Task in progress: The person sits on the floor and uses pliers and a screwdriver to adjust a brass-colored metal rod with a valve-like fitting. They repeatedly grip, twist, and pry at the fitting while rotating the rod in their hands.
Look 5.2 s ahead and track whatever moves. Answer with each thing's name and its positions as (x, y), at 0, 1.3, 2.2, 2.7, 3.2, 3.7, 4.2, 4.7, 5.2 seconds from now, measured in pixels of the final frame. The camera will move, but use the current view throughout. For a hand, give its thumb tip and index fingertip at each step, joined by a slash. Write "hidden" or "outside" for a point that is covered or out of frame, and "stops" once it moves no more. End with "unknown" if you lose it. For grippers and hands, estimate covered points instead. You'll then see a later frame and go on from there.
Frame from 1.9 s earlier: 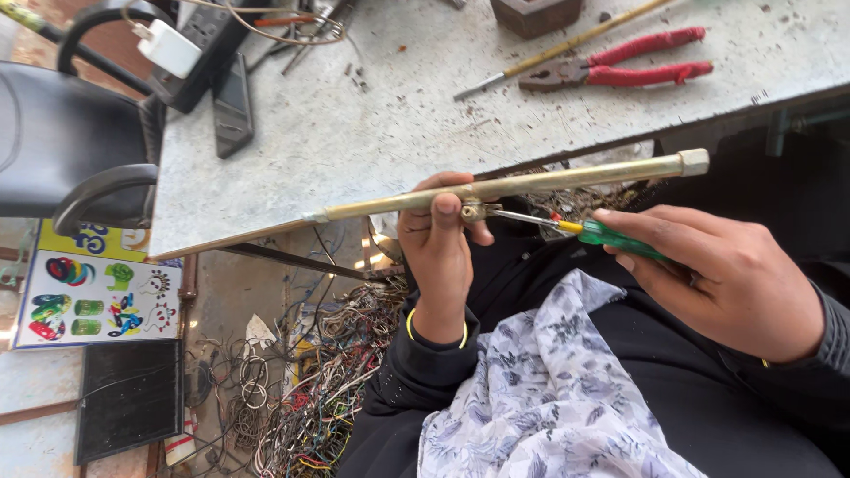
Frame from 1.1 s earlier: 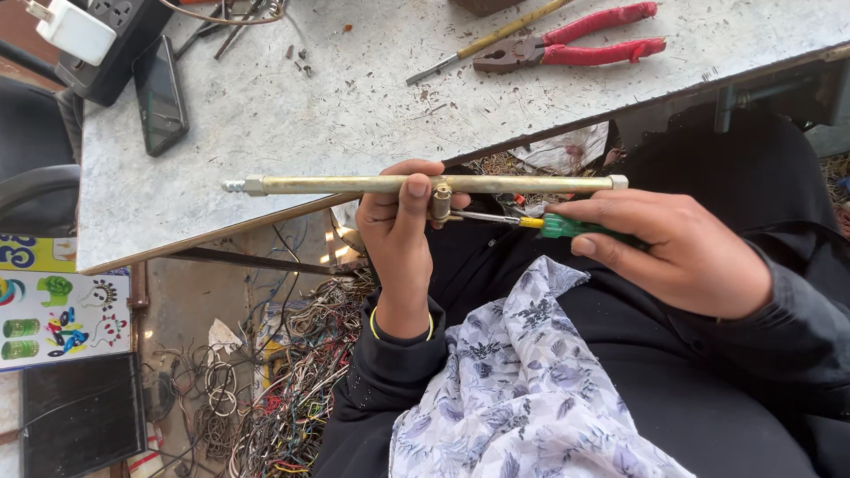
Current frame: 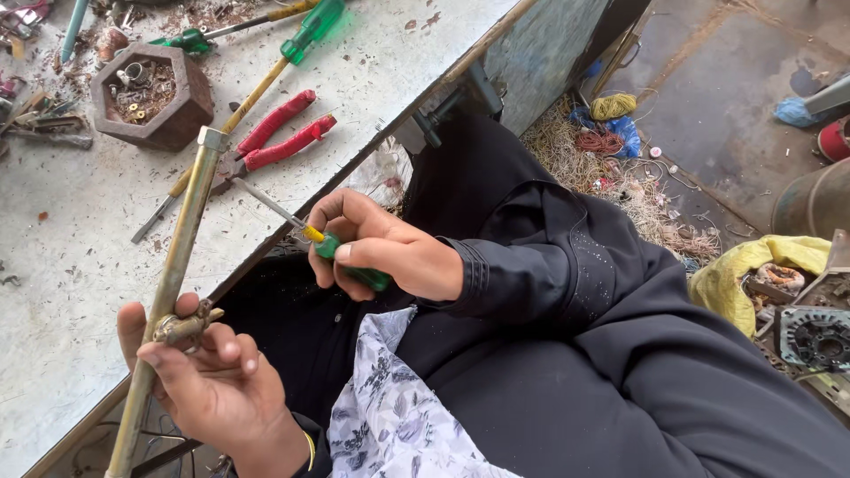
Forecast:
brass rod with valve fitting: (165, 305) (178, 334) (162, 348) (153, 361) (223, 318) (250, 336) (252, 344) (248, 340) (236, 337)
short green-handled screwdriver: (323, 242) (328, 303) (334, 283) (334, 300) (350, 322) (355, 321) (371, 314) (360, 305) (332, 313)
left hand: (150, 363)/(141, 319) (223, 330)/(161, 323) (186, 359)/(149, 335) (189, 356)/(144, 315) (222, 380)/(182, 328) (263, 378)/(231, 324) (270, 374)/(251, 325) (264, 366)/(251, 320) (247, 356)/(237, 315)
right hand: (341, 258)/(317, 237) (349, 313)/(301, 298) (351, 304)/(310, 274) (354, 316)/(313, 290) (382, 328)/(323, 312) (392, 331)/(336, 318) (400, 327)/(352, 314) (390, 313)/(342, 307) (360, 314)/(321, 313)

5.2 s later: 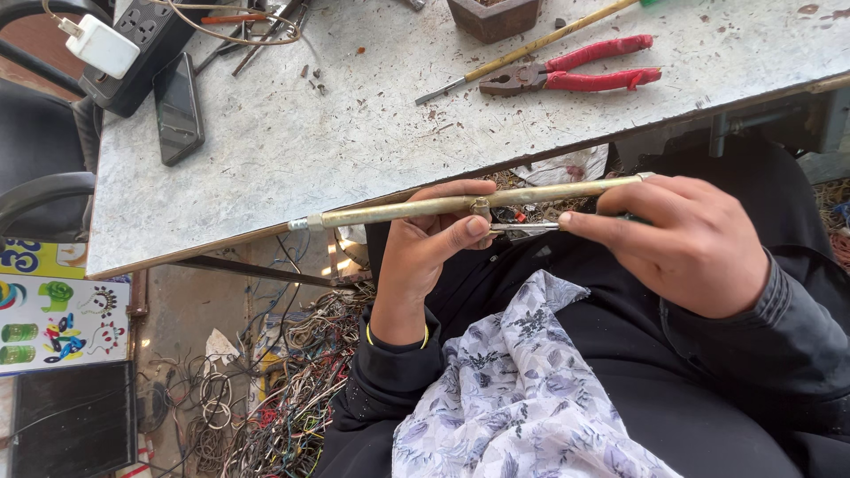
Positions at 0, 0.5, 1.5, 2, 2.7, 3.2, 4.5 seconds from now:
brass rod with valve fitting: (478, 202) (485, 206) (486, 207) (486, 207) (477, 198) (485, 198) (405, 176)
short green-handled screwdriver: (574, 226) (583, 250) (593, 234) (593, 234) (581, 228) (590, 231) (650, 160)
left hand: (482, 221)/(484, 185) (493, 235)/(497, 192) (498, 238)/(499, 190) (498, 237)/(499, 189) (484, 224)/(485, 184) (490, 232)/(486, 183) (430, 193)/(418, 156)
right hand: (596, 241)/(567, 220) (601, 270)/(565, 236) (608, 243)/(586, 225) (611, 243)/(585, 225) (598, 249)/(579, 221) (611, 249)/(585, 222) (644, 184)/(640, 142)

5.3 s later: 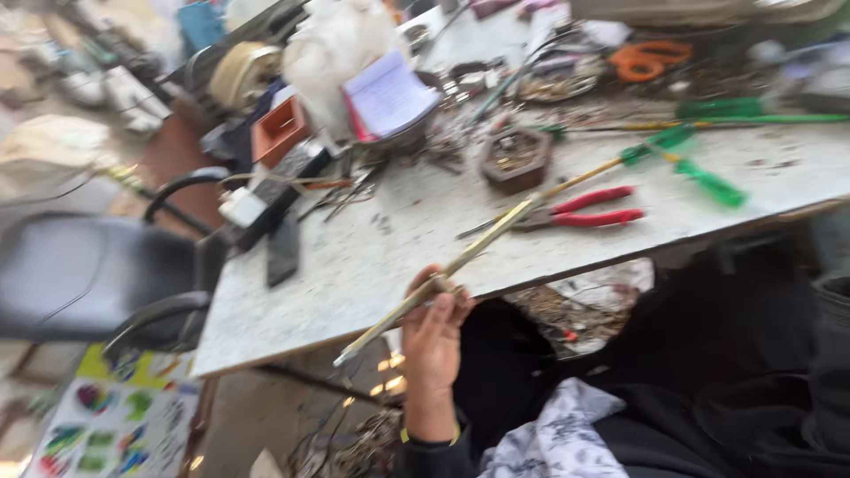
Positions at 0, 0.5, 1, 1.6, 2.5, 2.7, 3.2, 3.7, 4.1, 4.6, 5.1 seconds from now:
brass rod with valve fitting: (438, 280) (510, 304) (499, 291) (620, 237) (487, 310) (483, 314) (423, 303) (413, 302) (414, 294) (428, 290) (431, 284)
short green-handled screwdriver: (684, 167) (684, 167) (684, 167) (684, 167) (684, 167) (684, 167) (684, 167) (699, 154) (706, 94) stops
left hand: (444, 297)/(436, 267) (508, 330)/(502, 289) (493, 315)/(494, 311) (460, 302)/(466, 280) (473, 317)/(489, 291) (472, 320)/(486, 303) (424, 318)/(432, 301) (415, 313)/(412, 298) (414, 306)/(411, 292) (422, 299)/(423, 284) (427, 299)/(431, 283)
right hand: (649, 231)/(652, 204) (595, 347)/(566, 300) (578, 334)/(564, 297) (640, 288)/(642, 256) (570, 344)/(548, 331) (564, 351)/(544, 333) (676, 224)/(690, 199) (718, 192)/(730, 182) (646, 207)/(652, 171) (583, 234)/(578, 207) (572, 233)/(584, 217)

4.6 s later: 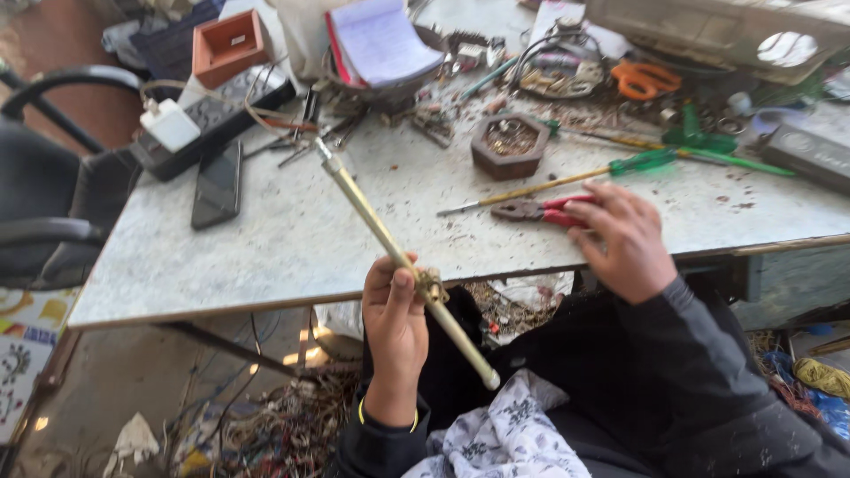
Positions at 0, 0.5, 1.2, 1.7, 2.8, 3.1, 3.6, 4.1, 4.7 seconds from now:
brass rod with valve fitting: (406, 266) (411, 260) (416, 270) (430, 274) (419, 278) (428, 276) (424, 279) (403, 275) (413, 282)
red-handled pliers: (554, 211) (562, 215) (675, 233) (691, 239) (826, 224) outside outside outside (787, 248)
left hand: (399, 275)/(401, 259) (406, 276)/(411, 258) (408, 269)/(409, 254) (417, 276)/(418, 260) (403, 271)/(408, 265) (420, 275)/(424, 261) (412, 277)/(418, 262) (390, 275)/(397, 268) (400, 272)/(402, 266)
right hand: (571, 233)/(571, 205) (559, 231)/(571, 216) (690, 246)/(655, 239) (676, 253)/(643, 239) (791, 254)/(755, 234) outside (795, 259)/(757, 240) outside (676, 292)/(690, 268)

